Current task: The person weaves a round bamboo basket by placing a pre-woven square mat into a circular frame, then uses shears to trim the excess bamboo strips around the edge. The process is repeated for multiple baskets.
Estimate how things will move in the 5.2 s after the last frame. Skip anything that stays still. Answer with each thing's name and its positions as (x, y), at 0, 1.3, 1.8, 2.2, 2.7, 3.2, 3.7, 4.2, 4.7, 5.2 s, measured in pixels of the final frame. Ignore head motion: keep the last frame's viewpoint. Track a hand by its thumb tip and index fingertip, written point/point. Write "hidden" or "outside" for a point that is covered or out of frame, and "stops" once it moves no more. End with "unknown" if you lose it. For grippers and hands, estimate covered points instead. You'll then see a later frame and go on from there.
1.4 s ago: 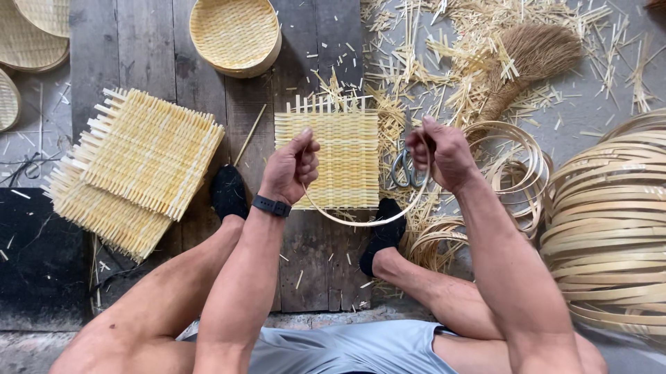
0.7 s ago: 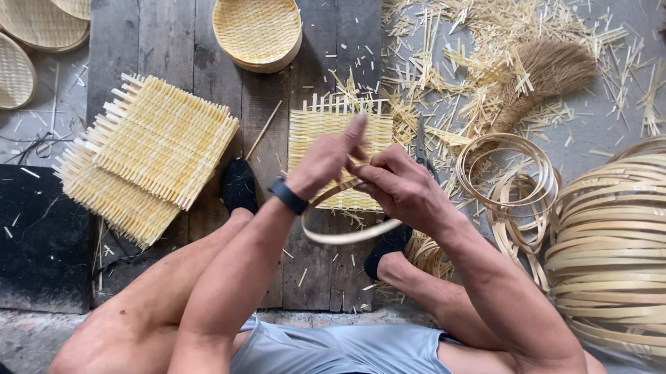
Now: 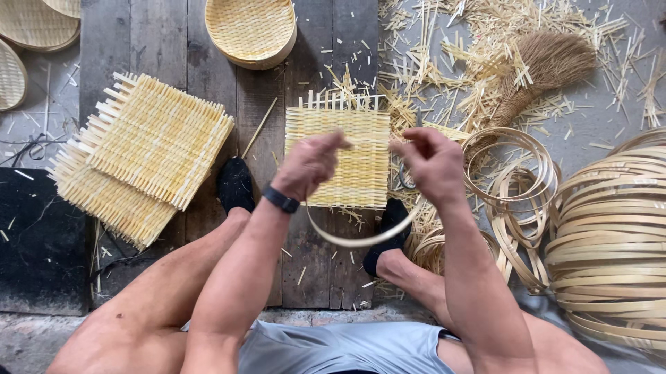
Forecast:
thin bamboo hoop: (364, 195) (336, 156) (334, 151) (332, 159) (328, 166) (329, 158) (333, 145) (330, 147) (329, 143) (323, 154)
woven bamboo mat: (338, 156) (338, 156) (338, 156) (338, 156) (338, 156) (338, 156) (335, 141) (334, 140) (329, 140) (324, 151)
left hand: (334, 130)/(346, 148) (294, 151)/(290, 148) (291, 148)/(285, 144) (288, 156)/(282, 152) (284, 166)/(278, 163) (286, 156)/(280, 149) (326, 113)/(324, 111) (325, 107)/(323, 108) (323, 104)/(320, 111) (320, 108)/(316, 117)
right hand: (391, 152)/(399, 143) (374, 154)/(380, 146) (373, 152)/(377, 150) (372, 158)/(377, 156) (365, 168)/(369, 164) (366, 151)/(373, 147) (307, 198)/(308, 162) (306, 181)/(304, 159) (336, 103)/(335, 110) (349, 117)/(342, 133)

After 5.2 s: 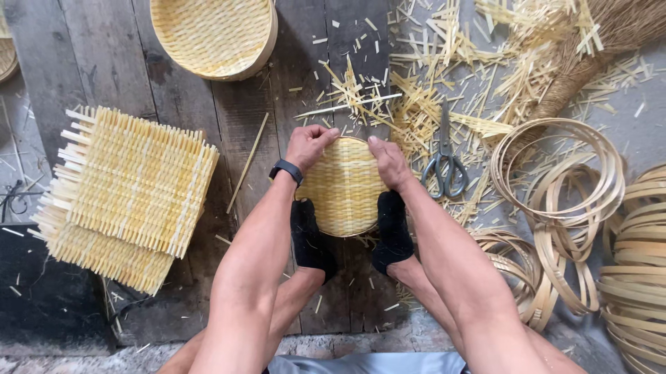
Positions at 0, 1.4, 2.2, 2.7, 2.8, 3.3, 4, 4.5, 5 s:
thin bamboo hoop: (342, 186) (359, 202) (348, 191) (356, 184) (356, 184) (361, 186) (371, 193) (367, 198) (364, 192)
woven bamboo mat: (342, 186) (357, 186) (340, 189) (347, 184) (347, 184) (352, 185) (360, 192) (355, 197) (353, 191)
metal shears: (444, 154) (444, 154) (434, 162) (442, 193) (431, 192) (411, 175) (409, 169) (408, 173) (412, 172)
round wooden mold with handle: hidden hidden (349, 187) (358, 181) (359, 182) (361, 185) (373, 192) (369, 197) (365, 190)
left hand: (335, 132)/(331, 140) (356, 194)/(355, 174) (369, 200)/(329, 160) (363, 201)/(373, 161) (352, 201)/(380, 167) (377, 200)/(329, 167) (375, 217)/(366, 162) (369, 222)/(381, 167) (373, 213)/(349, 163)
right hand: (372, 140)/(364, 153) (541, 251)/(544, 241) (430, 198)/(444, 184) (432, 214)/(447, 213) (428, 206)/(446, 202) (431, 181)/(442, 183) (427, 181)/(440, 177) (434, 175)/(436, 175) (432, 179)/(441, 177)

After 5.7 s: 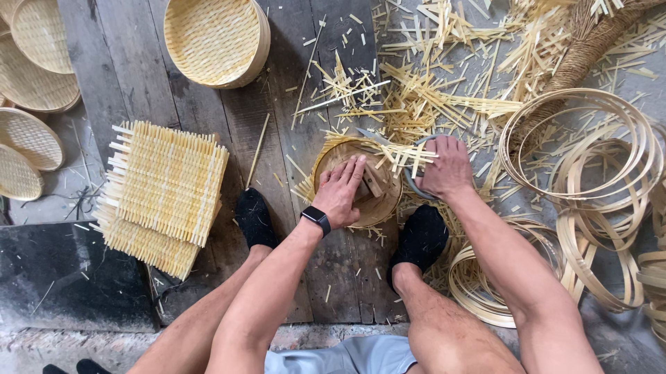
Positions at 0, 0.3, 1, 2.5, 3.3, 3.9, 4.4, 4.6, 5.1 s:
thin bamboo hoop: (357, 183) (351, 184) (353, 185) (356, 185) (357, 190) (359, 193) (363, 190) (360, 190) (363, 195)
woven bamboo mat: (357, 183) (351, 184) (353, 185) (356, 185) (357, 190) (359, 193) (363, 190) (360, 190) (363, 195)
metal shears: (404, 156) (414, 167) (407, 165) (409, 162) (414, 166) (415, 161) (462, 147) stops
round wooden mold with handle: (359, 182) (351, 183) (354, 185) (356, 183) (359, 190) (360, 192) stops
left hand: (353, 211)/(361, 156) (375, 195)/(348, 161) (366, 213)/(372, 178) (370, 206)/(352, 157) (358, 221)/(375, 174) (356, 219)/(376, 187) (348, 176)/(329, 159) (345, 161)/(338, 147) (354, 158)/(350, 151)
right hand: (421, 164)/(437, 154) (434, 169)/(444, 161) (426, 164)/(436, 163) (427, 175)/(443, 171) (437, 167)/(445, 168) (431, 171)/(442, 170) (452, 183)/(473, 165) (400, 179)/(406, 169) (395, 172)/(399, 171)

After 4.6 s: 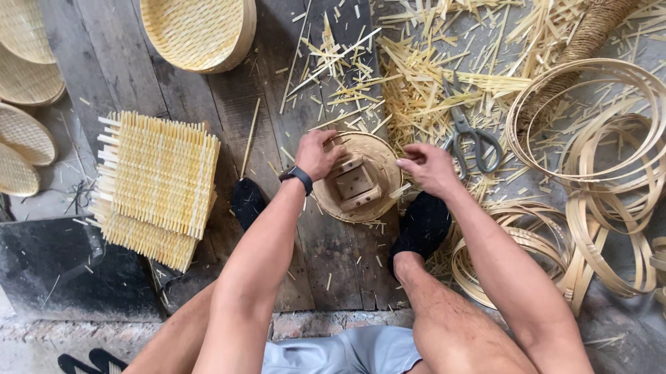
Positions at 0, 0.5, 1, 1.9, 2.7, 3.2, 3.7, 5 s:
thin bamboo hoop: (357, 177) (361, 181) (360, 187) (361, 176) (341, 168) (318, 170) (304, 159) (175, 14)
woven bamboo mat: (357, 177) (361, 181) (360, 187) (361, 176) (341, 168) (318, 170) (304, 159) (175, 14)
round wooden mold with handle: (356, 180) (360, 184) (359, 190) (360, 175) (358, 173) (412, 165) (429, 171) (418, 184)
left hand: (340, 147)/(332, 132) (350, 143)/(345, 136) (318, 183)/(317, 182) (337, 204)/(342, 202) (317, 181)/(319, 161) (270, 149)/(284, 156) (353, 174)/(347, 160) (238, 86)/(216, 63)
right hand: (399, 164)/(406, 153) (393, 157)/(398, 155) (401, 190)/(404, 190) (391, 194)/(392, 200) (348, 191)/(386, 151) (441, 181)/(417, 155) (465, 186)/(446, 161) (453, 190)/(431, 171)

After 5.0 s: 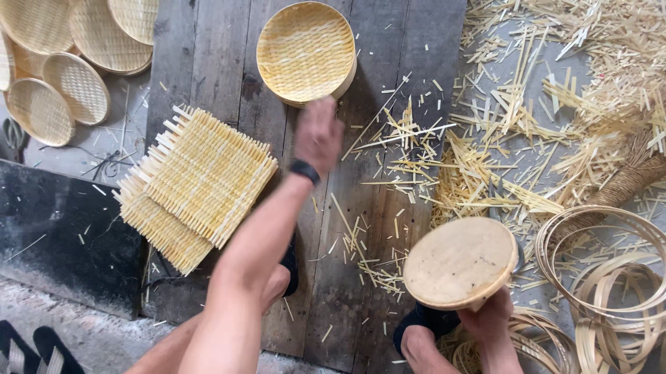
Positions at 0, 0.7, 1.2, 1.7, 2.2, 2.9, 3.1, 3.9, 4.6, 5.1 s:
round wooden mold with handle: (460, 263) (380, 204) (380, 204) hidden hidden hidden hidden hidden hidden hidden
woven bamboo mat: (210, 177) (210, 177) (201, 168) (377, 208) (393, 207) stops
thin bamboo hoop: hidden hidden hidden hidden hidden (625, 256) (635, 264) (457, 265) (411, 259) (385, 360)
left hand: (336, 123)/(330, 99) (284, 190)/(272, 171) (221, 184)/(213, 168) (357, 263)/(383, 248) (348, 201)/(340, 192) (310, 188)/(292, 177) (297, 189)/(278, 177) (353, 221)/(374, 241) (339, 197)/(344, 221) (381, 246)/(412, 258)
right hand: (498, 280)/(472, 254) (428, 248)/(415, 246) (434, 255)/(423, 252) (447, 233)/(435, 224) (434, 227)/(438, 222) (566, 275)/(567, 274) (600, 287)/(600, 284) (607, 322)/(558, 304) (514, 290)/(513, 269) (395, 340)/(384, 327)

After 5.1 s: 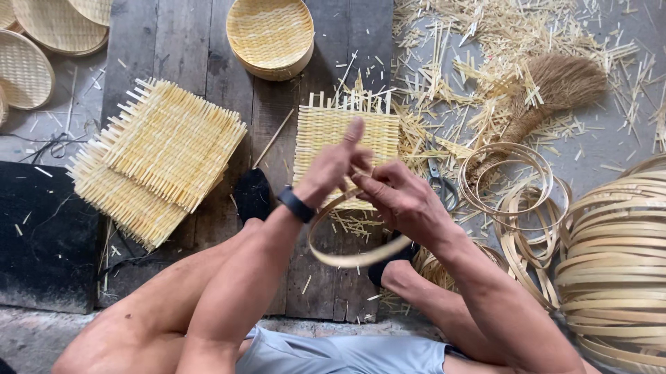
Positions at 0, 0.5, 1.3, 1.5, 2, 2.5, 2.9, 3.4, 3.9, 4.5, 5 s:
woven bamboo mat: (346, 156) (346, 156) (346, 156) (346, 156) (346, 156) (346, 156) (346, 156) (346, 156) (346, 156) (351, 129) (343, 136)
thin bamboo hoop: (361, 226) (391, 230) (366, 178) (354, 160) (341, 158) (340, 157) (340, 159) (337, 164) (341, 160) (344, 145) (341, 145)
left hand: (348, 128)/(366, 160) (355, 142)/(374, 181) (311, 133)/(312, 154) (296, 132)/(304, 148) (300, 153)/(295, 149) (298, 159)/(293, 150) (297, 163)/(291, 156) (296, 168)/(290, 160) (298, 161)/(291, 158) (337, 106)/(333, 108) (335, 103)/(330, 110)
right hand: (368, 198)/(362, 180) (364, 175)/(376, 164) (429, 144)/(417, 166) (418, 156)/(401, 161) (380, 159)/(385, 152) (380, 151)/(384, 146) (379, 154)/(383, 150) (376, 160)/(381, 156) (373, 152)/(383, 140) (317, 185)/(318, 151) (353, 109)/(350, 111)

